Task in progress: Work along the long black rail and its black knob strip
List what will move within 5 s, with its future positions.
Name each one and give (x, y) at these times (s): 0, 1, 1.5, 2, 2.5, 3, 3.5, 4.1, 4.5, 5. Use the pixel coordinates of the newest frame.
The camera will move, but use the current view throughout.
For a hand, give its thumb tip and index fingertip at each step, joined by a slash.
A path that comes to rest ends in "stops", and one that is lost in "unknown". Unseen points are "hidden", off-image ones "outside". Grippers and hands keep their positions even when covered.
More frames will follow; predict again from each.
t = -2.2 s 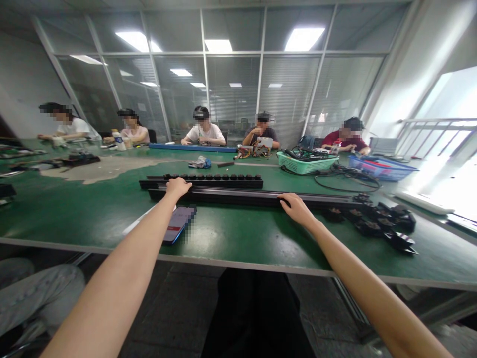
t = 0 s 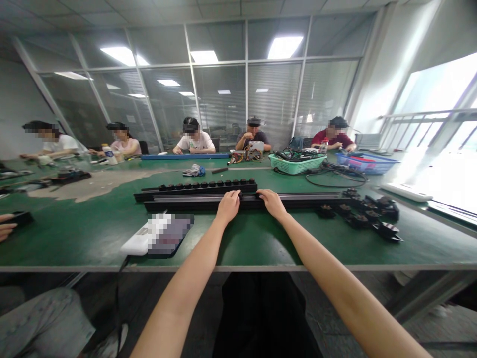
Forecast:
small black sliding rail clip: (259, 196) (266, 196) (272, 196) (272, 195) (272, 196) (273, 196) (275, 196) (276, 195) (278, 196) (281, 196)
right hand: (262, 196)/(255, 193) (266, 194)/(262, 193) (269, 194)/(271, 188) (268, 195)/(270, 192) (268, 196)/(272, 193) (269, 196)/(272, 195) (272, 196)/(275, 195) (274, 196)/(277, 195) (276, 196)/(280, 195) (279, 196)/(283, 195)

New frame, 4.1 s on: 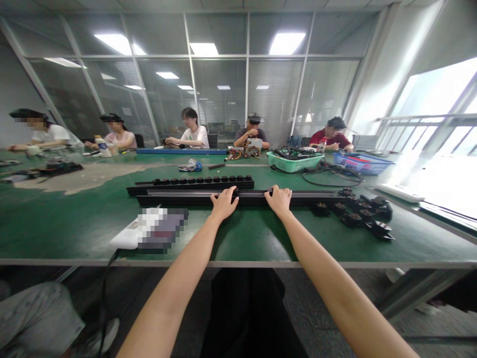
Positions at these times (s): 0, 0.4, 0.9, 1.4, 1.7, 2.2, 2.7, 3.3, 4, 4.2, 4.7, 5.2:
small black sliding rail clip: (271, 192) (273, 193) (276, 192) (277, 192) (278, 193) (277, 193) (279, 192) (280, 191) (283, 191) stops
right hand: (268, 193)/(272, 192) (271, 193)/(275, 192) (273, 192)/(278, 191) (276, 193)/(281, 192) (277, 193)/(281, 192) (275, 191)/(273, 187) (281, 190)/(275, 190) (283, 191)/(275, 190) (287, 191)/(279, 190) (285, 191)/(280, 190) (288, 192)/(280, 190) (289, 192)/(282, 190)

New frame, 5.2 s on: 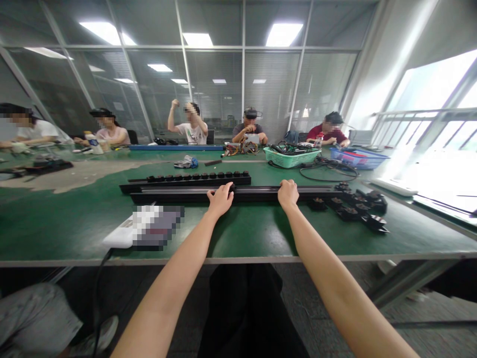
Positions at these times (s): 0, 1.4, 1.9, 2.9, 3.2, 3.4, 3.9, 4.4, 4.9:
small black sliding rail clip: (282, 188) (287, 186) (286, 186) (291, 186) (291, 186) (291, 186) (294, 187) stops
right hand: (286, 187)/(279, 185) (284, 187)/(281, 187) (284, 189)/(282, 189) (290, 187)/(284, 184) (291, 187)/(284, 185) (291, 187)/(285, 185) (294, 187)/(287, 185) (297, 188)/(290, 184) (299, 189)/(291, 184)

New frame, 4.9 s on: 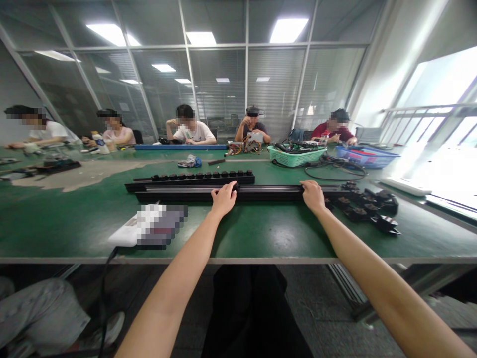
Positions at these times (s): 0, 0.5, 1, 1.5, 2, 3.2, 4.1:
small black sliding rail clip: (304, 186) (307, 186) (309, 186) (308, 187) (311, 187) (317, 186) (320, 187)
right hand: (305, 189)/(297, 183) (309, 188)/(301, 183) (310, 189)/(303, 183) (305, 187)/(300, 185) (305, 186)/(301, 189) (313, 186)/(311, 187) (316, 188)/(318, 188)

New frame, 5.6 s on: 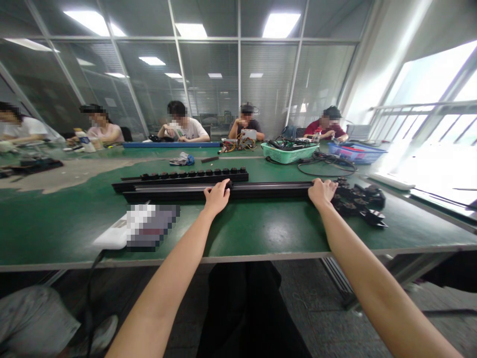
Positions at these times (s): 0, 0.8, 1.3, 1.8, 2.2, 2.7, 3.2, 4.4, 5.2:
small black sliding rail clip: (315, 184) (316, 184) (319, 184) (322, 184) (326, 185) (330, 185) (330, 184) hidden hidden
right hand: (314, 188)/(315, 184) (315, 188)/(316, 184) (320, 187)/(320, 184) (322, 186)/(325, 185) (327, 185)/(331, 185) (331, 184)/(338, 183) (330, 181)/(334, 182) unknown

